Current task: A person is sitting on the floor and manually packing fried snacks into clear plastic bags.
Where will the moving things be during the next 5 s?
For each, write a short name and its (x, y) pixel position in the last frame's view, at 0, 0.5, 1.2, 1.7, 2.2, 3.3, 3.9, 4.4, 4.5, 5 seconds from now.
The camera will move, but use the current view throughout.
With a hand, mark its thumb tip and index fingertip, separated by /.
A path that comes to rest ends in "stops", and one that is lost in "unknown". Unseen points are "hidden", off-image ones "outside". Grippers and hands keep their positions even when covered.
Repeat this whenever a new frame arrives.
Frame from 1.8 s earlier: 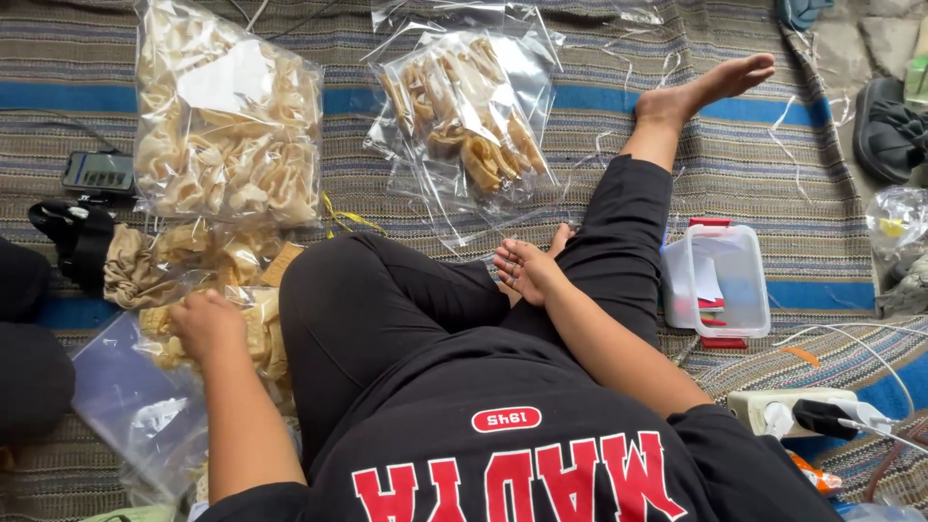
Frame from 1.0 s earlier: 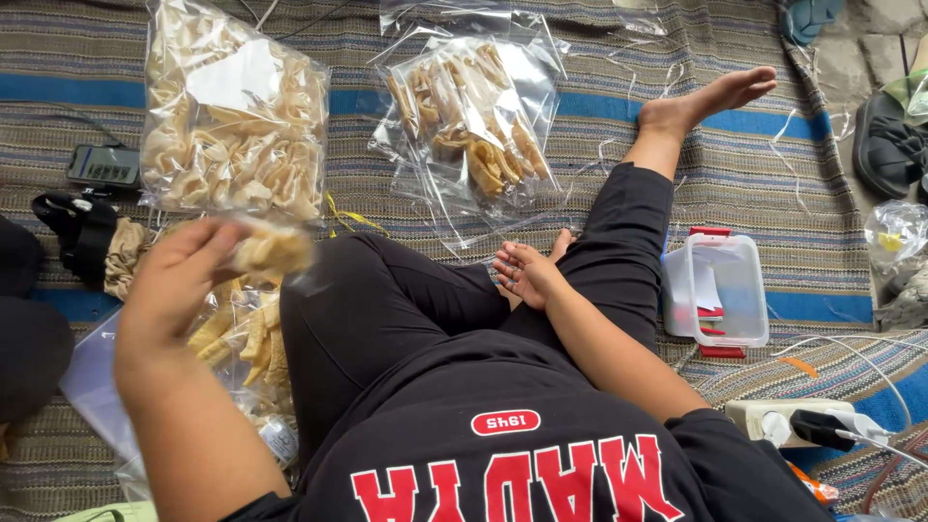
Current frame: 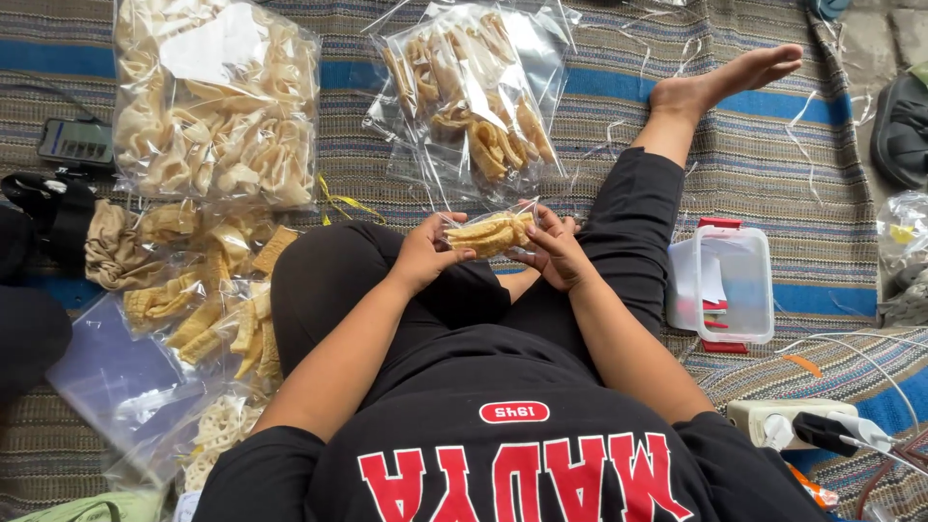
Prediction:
small clear packet of yellow crackers: (490, 233) (493, 238) (486, 262) (483, 270) (476, 259) (479, 258) (485, 271) stops
left hand: (474, 259)/(462, 215) (456, 226)/(466, 222) (486, 264)/(482, 230) (483, 276)/(484, 242) (484, 276)/(476, 230) (484, 274)/(481, 232) (490, 262)/(486, 248) (475, 237)/(485, 224) (472, 231)/(484, 224) (481, 239)/(484, 230)
right hand: (521, 226)/(521, 203) (552, 203)/(524, 207) (507, 244)/(513, 229) (516, 225)/(512, 219) (518, 221)/(519, 218) (551, 203)/(524, 220) (516, 224)/(511, 222) (508, 232)/(505, 227) (507, 232)/(505, 227) (513, 226)/(509, 220)

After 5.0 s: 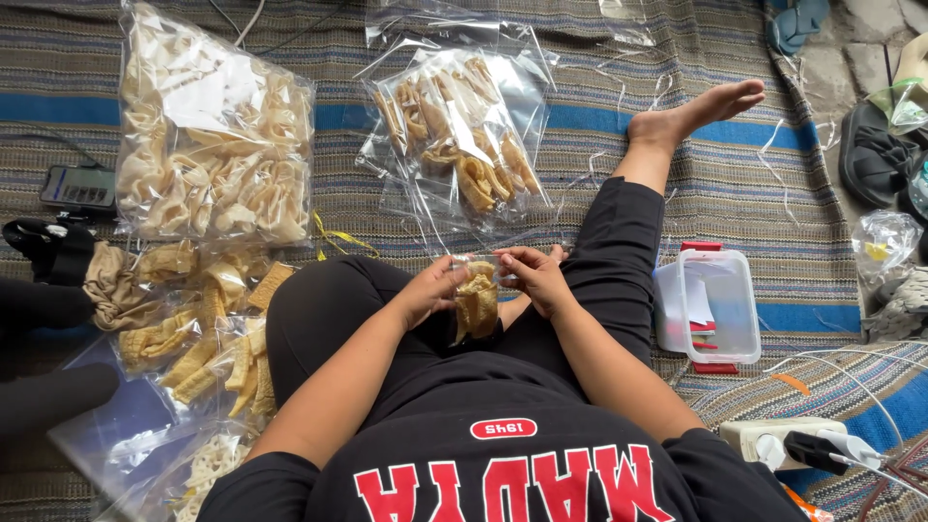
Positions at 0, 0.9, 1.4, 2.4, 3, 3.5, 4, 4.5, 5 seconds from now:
small clear packet of yellow crackers: (476, 300) (468, 290) (465, 279) (467, 278) (458, 245) (479, 235) (472, 237) (461, 243) (573, 178)
left hand: (470, 269)/(473, 260) (478, 310)/(476, 270) (468, 284)/(463, 261) (473, 302)/(468, 255) (447, 249)/(436, 228) (461, 242)/(487, 278) (587, 399)/(547, 418) (569, 373)/(538, 419) (453, 239)/(440, 231)
right hand: (502, 256)/(498, 250) (505, 254)/(506, 246) (514, 241)/(504, 240) (512, 242)/(510, 235) (469, 291)/(476, 266) (487, 263)/(505, 245) (486, 266)/(499, 250) (487, 262)/(497, 249) (592, 213)/(614, 200)

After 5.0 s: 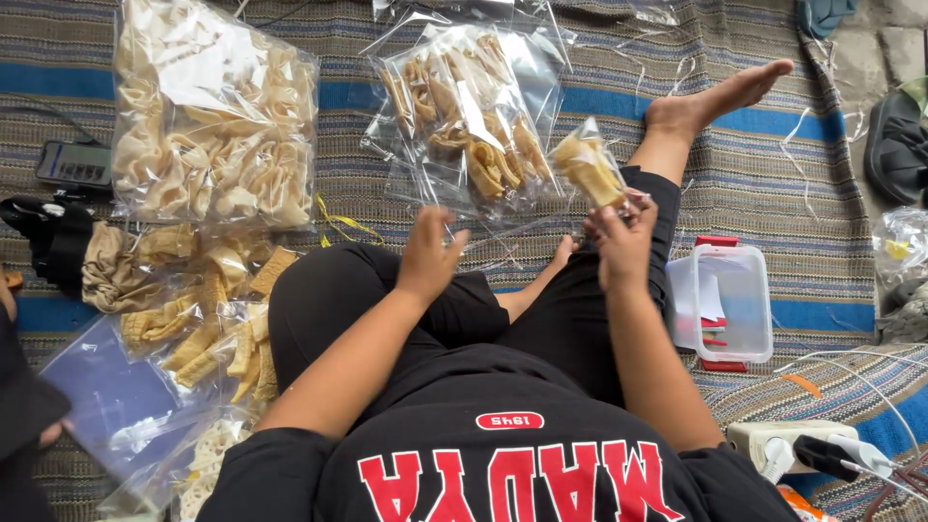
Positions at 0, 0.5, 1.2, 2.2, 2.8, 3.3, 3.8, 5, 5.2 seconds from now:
small clear packet of yellow crackers: (590, 168) (546, 264) (467, 195) (468, 178) (473, 177) stops
left hand: (464, 231)/(451, 223) (483, 260)/(474, 222) (467, 247)/(444, 225) (444, 229)/(439, 225) (443, 217)/(442, 223) (457, 239)/(447, 223) (461, 253)/(450, 220) (274, 293)/(250, 285) (249, 292)/(221, 296)
right hand: (608, 207)/(632, 193) (576, 255)/(579, 247) (479, 222)/(495, 228) (458, 223)/(451, 189) (465, 217)/(464, 178) (458, 228)/(449, 190) (490, 243)/(467, 230) (487, 266)/(486, 260) (491, 266)/(488, 261)

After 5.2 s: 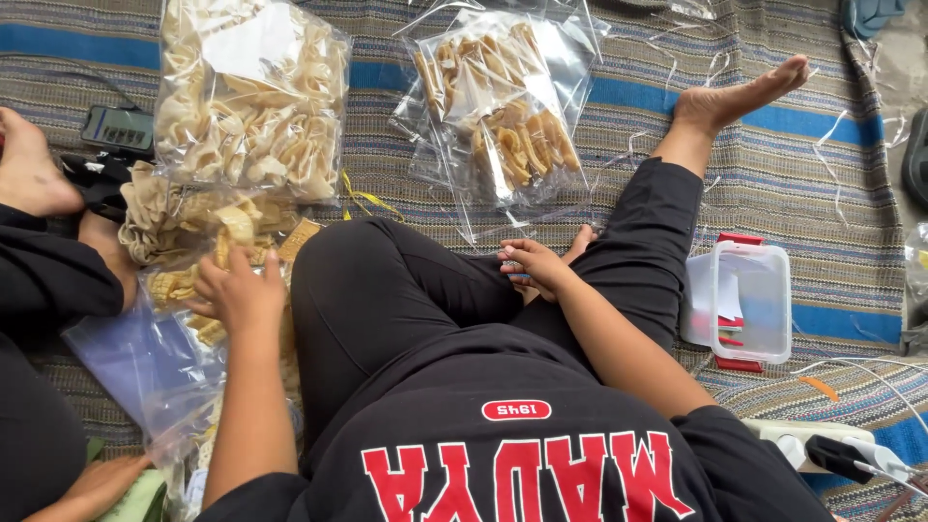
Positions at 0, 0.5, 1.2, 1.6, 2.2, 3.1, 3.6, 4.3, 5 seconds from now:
small clear packet of curled crackers: (236, 232) (180, 140) (506, 255) (505, 263) (512, 259) (514, 231) (509, 202) (484, 229) (482, 221)
left hand: (272, 256)/(244, 258) (228, 197)/(193, 222) (506, 263)/(504, 239) (510, 265)/(510, 244) (497, 235)/(506, 235) (475, 217)/(471, 223) (459, 207)/(455, 212) (487, 232)/(477, 207) (476, 218)/(465, 198)
right hand: (506, 248)/(503, 244) (508, 248)/(503, 244) (523, 232)/(528, 216) (532, 221)/(532, 220) (544, 205)/(543, 212) (567, 186)/(562, 196) (561, 201)/(543, 200) (513, 231)/(504, 216) (506, 246)/(504, 224)

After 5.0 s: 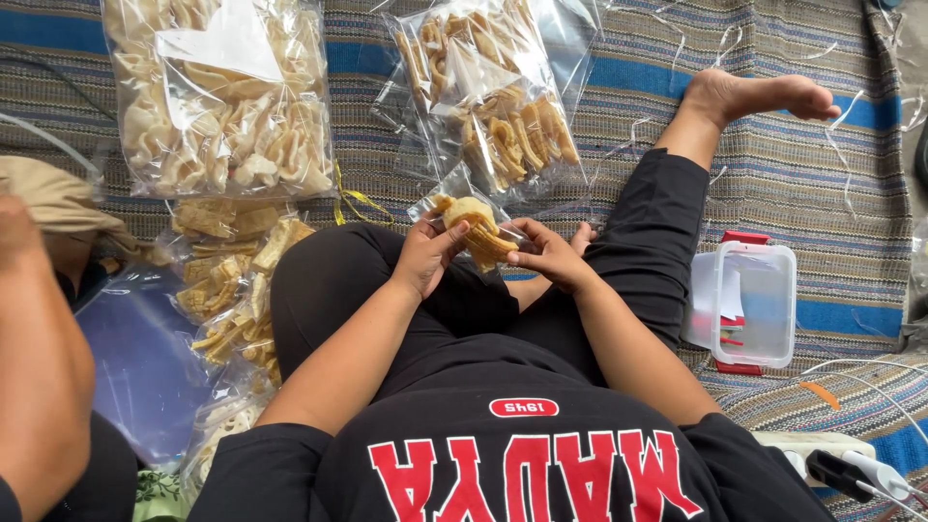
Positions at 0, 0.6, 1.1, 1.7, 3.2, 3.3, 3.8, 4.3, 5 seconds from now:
small clear packet of curled crackers: (474, 228) (469, 222) (470, 227) (573, 250) (470, 181) (471, 181) (471, 178) (472, 171) (479, 167)
left hand: (468, 224)/(456, 201) (453, 214)/(446, 199) (461, 215)/(454, 197) (480, 257)/(489, 216) (458, 221)/(453, 191) (457, 221)/(454, 189) (461, 227)/(454, 215) (446, 189)/(442, 195) (434, 189)/(436, 197)
right hand: (500, 257)/(498, 230) (511, 238)/(509, 231) (502, 257)/(499, 224) (599, 249)/(597, 230) (506, 211)/(520, 209) (505, 192)/(519, 197) (483, 229)/(479, 217) (470, 210)/(462, 175) (461, 195)/(457, 159)

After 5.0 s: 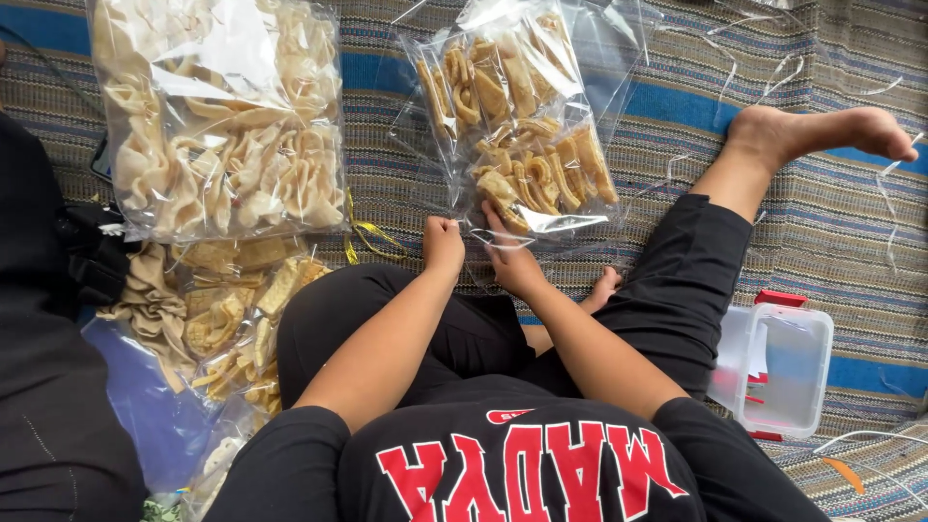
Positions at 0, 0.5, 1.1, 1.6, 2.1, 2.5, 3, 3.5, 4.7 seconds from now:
small clear packet of folded crackers: (218, 320) (218, 320) (218, 320) (218, 320) (215, 322) (216, 309) (498, 345) (524, 359) (511, 356)
large clear bag of yellow cracker packets: (515, 128) (513, 130) (515, 139) (520, 160) stops
left hand: (452, 221)/(453, 229) (450, 221)/(452, 228) (443, 212)/(435, 216) (355, 274)/(353, 264) (259, 274)/(252, 270) (229, 310)/(199, 310) (443, 293)/(438, 285) (506, 297)/(511, 287) (505, 299)/(499, 298)
right hand: (483, 239)/(481, 198) (480, 259)/(469, 213) (498, 303)/(484, 266) (511, 344)/(497, 322) (509, 329)/(509, 308) (511, 331)/(509, 311) (589, 288)/(576, 269) (533, 331)/(527, 307) (550, 300)/(546, 291)

